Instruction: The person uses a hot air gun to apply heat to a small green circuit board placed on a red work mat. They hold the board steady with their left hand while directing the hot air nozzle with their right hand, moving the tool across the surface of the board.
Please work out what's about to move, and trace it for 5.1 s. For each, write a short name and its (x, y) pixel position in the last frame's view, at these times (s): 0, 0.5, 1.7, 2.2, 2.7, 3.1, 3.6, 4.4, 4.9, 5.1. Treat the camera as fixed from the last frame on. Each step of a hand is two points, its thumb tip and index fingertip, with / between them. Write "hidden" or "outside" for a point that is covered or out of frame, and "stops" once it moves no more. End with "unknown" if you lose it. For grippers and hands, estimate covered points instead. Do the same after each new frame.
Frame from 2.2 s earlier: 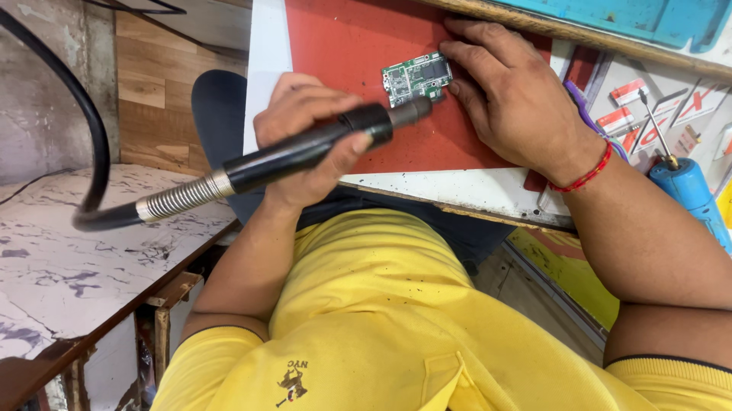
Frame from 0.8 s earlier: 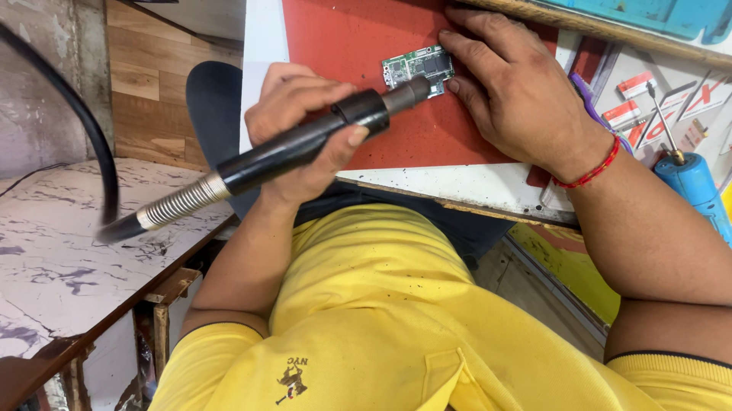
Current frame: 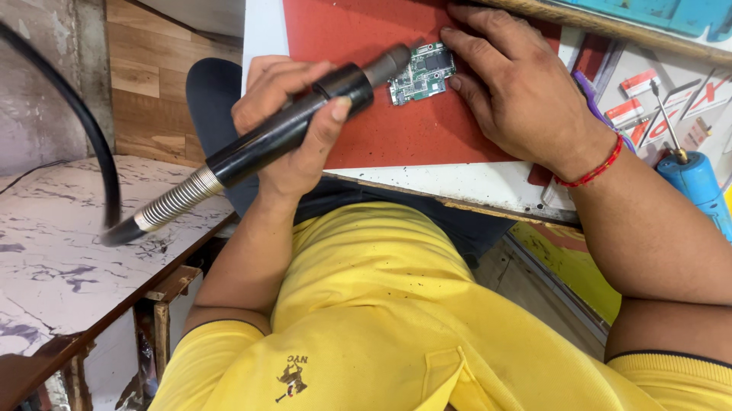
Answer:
black hot air gun: (267, 142) (269, 143) (280, 134) (273, 147) (271, 153) (271, 146) (282, 156) (274, 150) stops
left hand: (355, 118)/(336, 83) (360, 120)/(344, 85) (372, 121)/(353, 79) (354, 115)/(340, 84) (353, 119)/(338, 88) (352, 118)/(339, 91) (367, 123)/(348, 86) (365, 125)/(341, 84) (365, 121)/(342, 79) (362, 119)/(339, 82)
right hand: (452, 83)/(449, 38) (455, 85)/(448, 36) (454, 81)/(451, 42) (449, 87)/(452, 43) (440, 107)/(463, 52) (464, 79)/(452, 38) (465, 74)/(452, 29) (462, 77)/(454, 28) (468, 76)/(453, 32) (468, 78)/(456, 32)

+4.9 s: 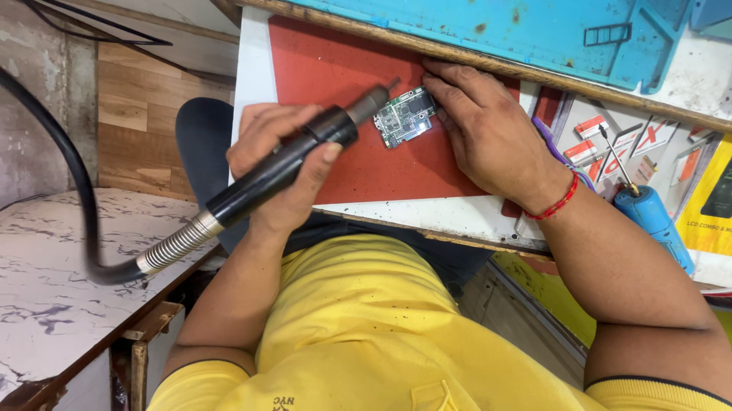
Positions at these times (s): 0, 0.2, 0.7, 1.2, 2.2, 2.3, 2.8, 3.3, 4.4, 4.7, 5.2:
black hot air gun: (261, 183) (264, 183) (262, 179) (267, 182) (270, 177) (275, 184) (279, 190) (282, 188) (289, 188) (258, 179) (270, 182)
left hand: (347, 160)/(326, 123) (345, 159)/(324, 125) (346, 156)/(328, 121) (350, 157)/(329, 122) (356, 159)/(338, 123) (356, 164)/(337, 127) (358, 168)/(339, 125) (362, 166)/(342, 124) (372, 169)/(349, 124) (346, 158)/(329, 120) (353, 164)/(335, 128)

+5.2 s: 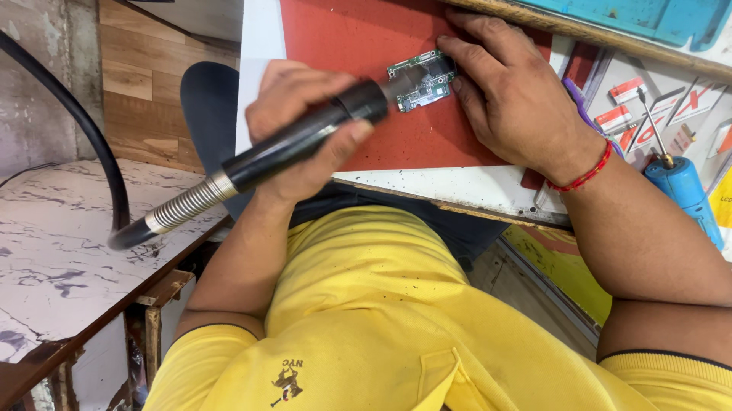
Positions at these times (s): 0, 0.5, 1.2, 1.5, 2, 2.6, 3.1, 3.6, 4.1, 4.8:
black hot air gun: (279, 148) (265, 159) (277, 147) (277, 146) (276, 146) (273, 143) (278, 150) (279, 154) (289, 156) (289, 159)
left hand: (368, 131)/(349, 91) (340, 131)/(334, 101) (360, 124)/(344, 87) (359, 124)/(345, 91) (359, 123)/(340, 87) (357, 122)/(340, 86) (359, 126)/(344, 92) (361, 126)/(343, 91) (368, 135)/(352, 99) (371, 136)/(354, 98)
right hand: (458, 85)/(447, 44) (441, 108)/(445, 51) (451, 103)/(444, 45) (451, 102)/(441, 45) (458, 86)/(450, 39) stops

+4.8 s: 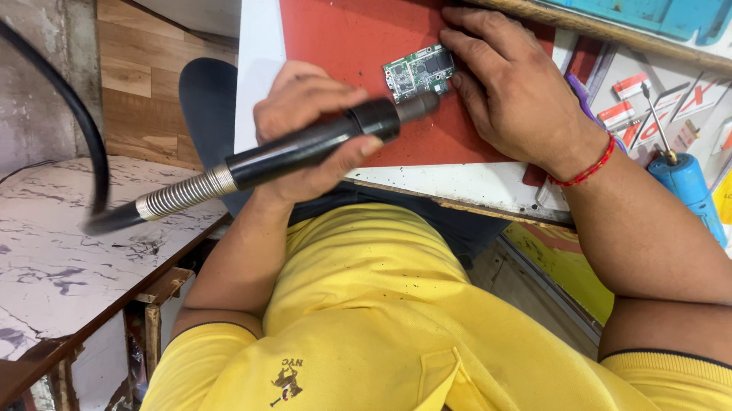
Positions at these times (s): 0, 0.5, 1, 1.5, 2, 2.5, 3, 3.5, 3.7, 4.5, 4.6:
black hot air gun: (287, 154) (291, 148) (263, 158) (260, 156) (266, 150) (263, 144) (261, 143) (274, 138) (270, 142) (274, 133) (281, 145)
small green circuit board: (419, 75) (419, 75) (427, 76) (435, 66) (434, 70) (433, 68) (431, 62) (419, 71) (416, 76) stops
left hand: (370, 131)/(353, 91) (373, 126)/(354, 82) (329, 118)/(322, 93) (332, 121)/(328, 93) (341, 112)/(332, 89) (339, 112)/(327, 83) (335, 112)/(327, 88) (358, 119)/(344, 85) (356, 120)/(340, 86) (362, 118)/(344, 78) (365, 125)/(349, 83)
right hand: (457, 78)/(449, 38) (456, 79)/(450, 38) (464, 82)/(451, 30) (448, 96)/(450, 38) (453, 99)/(443, 43) (462, 90)/(445, 38) (465, 73)/(453, 31) (462, 79)/(453, 36) (459, 84)/(450, 35) stops

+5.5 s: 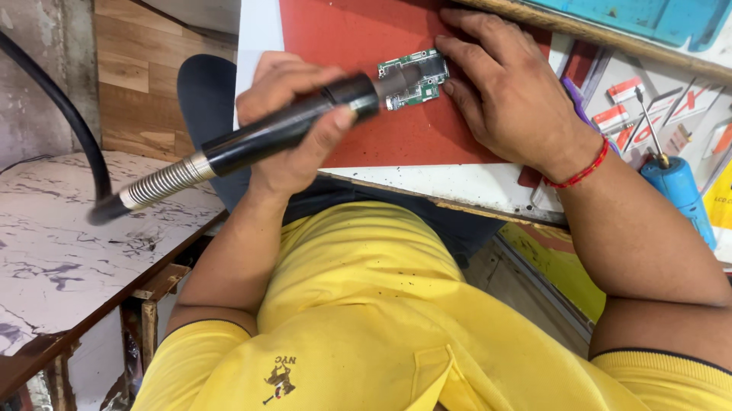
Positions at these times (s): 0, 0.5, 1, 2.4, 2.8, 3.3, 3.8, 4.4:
black hot air gun: (269, 134) (271, 145) (274, 143) (276, 144) (278, 137) (278, 139) (252, 145) (265, 139)
left hand: (356, 121)/(342, 87) (355, 123)/(341, 89) (357, 119)/(342, 87) (356, 119)/(341, 83) (365, 123)/(349, 82) (367, 124)/(350, 83) (333, 110)/(320, 77) (355, 125)/(339, 90)
right hand: (448, 88)/(445, 45) (447, 89)/(442, 45) (448, 87)/(444, 45) (448, 88)/(442, 47) (448, 87)/(447, 44) (448, 88)/(445, 44) (451, 88)/(451, 48) (445, 103)/(445, 50)

